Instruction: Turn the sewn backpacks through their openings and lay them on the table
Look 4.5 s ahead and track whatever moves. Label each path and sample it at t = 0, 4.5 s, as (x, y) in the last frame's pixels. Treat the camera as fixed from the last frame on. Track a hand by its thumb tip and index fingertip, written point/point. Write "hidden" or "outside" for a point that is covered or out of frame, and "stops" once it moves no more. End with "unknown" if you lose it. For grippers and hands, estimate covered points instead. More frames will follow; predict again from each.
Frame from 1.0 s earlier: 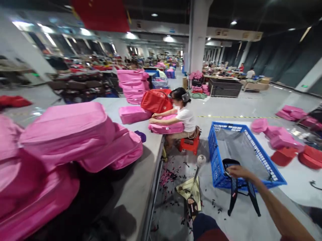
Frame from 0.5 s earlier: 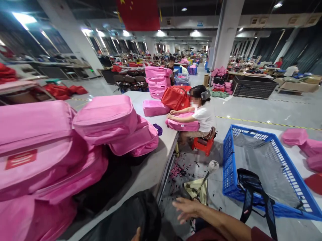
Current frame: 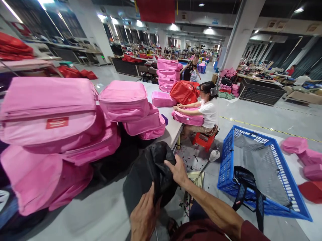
navy shark backpack with black lining: (150, 178) (181, 187)
right hand: (161, 161)/(168, 161) (199, 175)/(198, 171)

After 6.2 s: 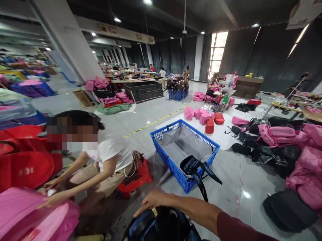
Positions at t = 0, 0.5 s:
navy shark backpack with black lining: (162, 226) outside
right hand: (144, 212)/(148, 211) (125, 227)/(143, 218)

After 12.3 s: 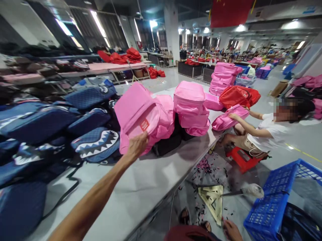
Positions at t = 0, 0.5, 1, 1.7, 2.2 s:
pink backpack with red label: (137, 114) (166, 208) (176, 179) (177, 166) (185, 168)
left hand: (147, 138)/(149, 139) (161, 200)/(158, 210) (169, 171)/(163, 165) (171, 162)/(167, 153) (172, 168)/(170, 159)

